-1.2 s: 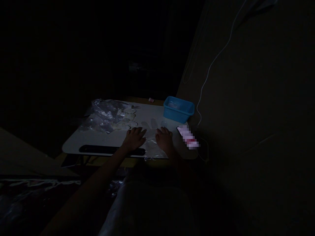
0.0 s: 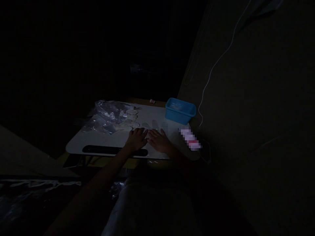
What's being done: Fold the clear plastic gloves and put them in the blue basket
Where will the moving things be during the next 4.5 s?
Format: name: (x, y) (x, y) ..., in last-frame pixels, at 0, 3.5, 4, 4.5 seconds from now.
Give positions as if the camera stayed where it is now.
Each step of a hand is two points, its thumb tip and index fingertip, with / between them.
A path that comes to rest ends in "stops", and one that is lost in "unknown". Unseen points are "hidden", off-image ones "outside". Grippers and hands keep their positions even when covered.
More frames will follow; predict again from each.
clear plastic glove: (154, 140) (160, 138) stops
left hand: (147, 139)/(148, 131) (179, 158)/(176, 151) (175, 164)/(176, 154) (172, 161)/(174, 159)
right hand: (149, 140)/(148, 133) (174, 135)/(173, 140) (172, 134)/(171, 131) (170, 134)/(169, 129)

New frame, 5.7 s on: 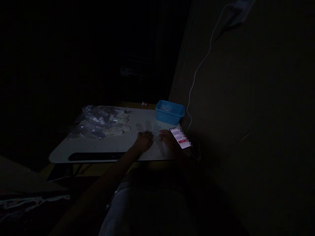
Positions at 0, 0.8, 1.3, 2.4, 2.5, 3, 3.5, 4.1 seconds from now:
right hand: (162, 136)/(159, 132) (158, 141)/(156, 136) (161, 151)/(157, 145) (163, 165)/(157, 155) (165, 168)/(158, 158) (160, 146)/(157, 139) (156, 146)/(157, 137) (158, 150)/(158, 139)

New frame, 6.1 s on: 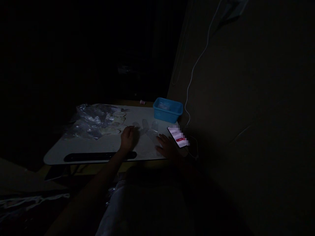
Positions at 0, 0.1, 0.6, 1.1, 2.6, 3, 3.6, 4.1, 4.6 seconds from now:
right hand: (157, 147)/(157, 137) (159, 143)/(158, 135) (143, 138)/(142, 131) (142, 135)/(143, 129) (162, 160)/(158, 149) (161, 151)/(156, 149) (161, 148)/(156, 144) (160, 148)/(157, 147) (162, 149)/(158, 146)

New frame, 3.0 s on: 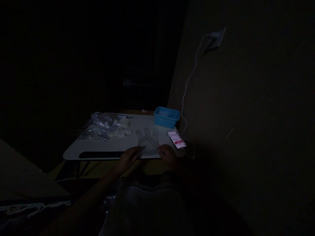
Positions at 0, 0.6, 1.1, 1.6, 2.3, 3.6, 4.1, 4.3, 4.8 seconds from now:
left hand: (138, 154)/(141, 148) (138, 150)/(142, 149) (138, 150)/(141, 149) (138, 148)/(139, 148) (138, 145)/(140, 147) (138, 141)/(139, 139) (148, 145)/(148, 139) (148, 146)/(147, 139) (147, 148)/(148, 140)
right hand: (161, 152)/(156, 151) (160, 150)/(157, 146) (160, 149)/(157, 149) (161, 151)/(158, 148) (160, 145)/(157, 147) (159, 143)/(156, 143) (159, 142)/(157, 143) (162, 141)/(161, 137) (146, 147)/(145, 140)

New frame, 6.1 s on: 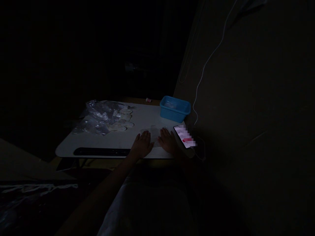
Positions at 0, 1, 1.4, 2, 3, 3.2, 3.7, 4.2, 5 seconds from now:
left hand: (153, 143)/(150, 134) (156, 139)/(154, 132) (154, 139)/(151, 131) (152, 140)/(151, 131) (154, 138)/(151, 131) (150, 134)/(150, 129) (149, 135)/(150, 129) (152, 136)/(153, 130) (155, 136)/(154, 129)
right hand: (158, 138)/(160, 131) (158, 137)/(160, 131) (161, 135)/(162, 130) (150, 139)/(151, 131) (158, 137)/(160, 130) stops

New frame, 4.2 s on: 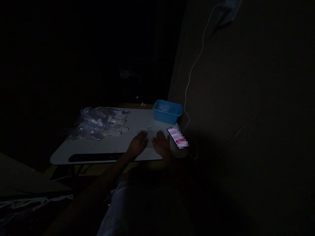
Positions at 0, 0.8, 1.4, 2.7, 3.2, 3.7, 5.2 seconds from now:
left hand: (146, 139)/(147, 133) (150, 139)/(148, 133) (147, 139)/(146, 132) (147, 139)/(145, 132) (146, 138)/(147, 134) (155, 140)/(156, 135) (146, 139)/(145, 132)

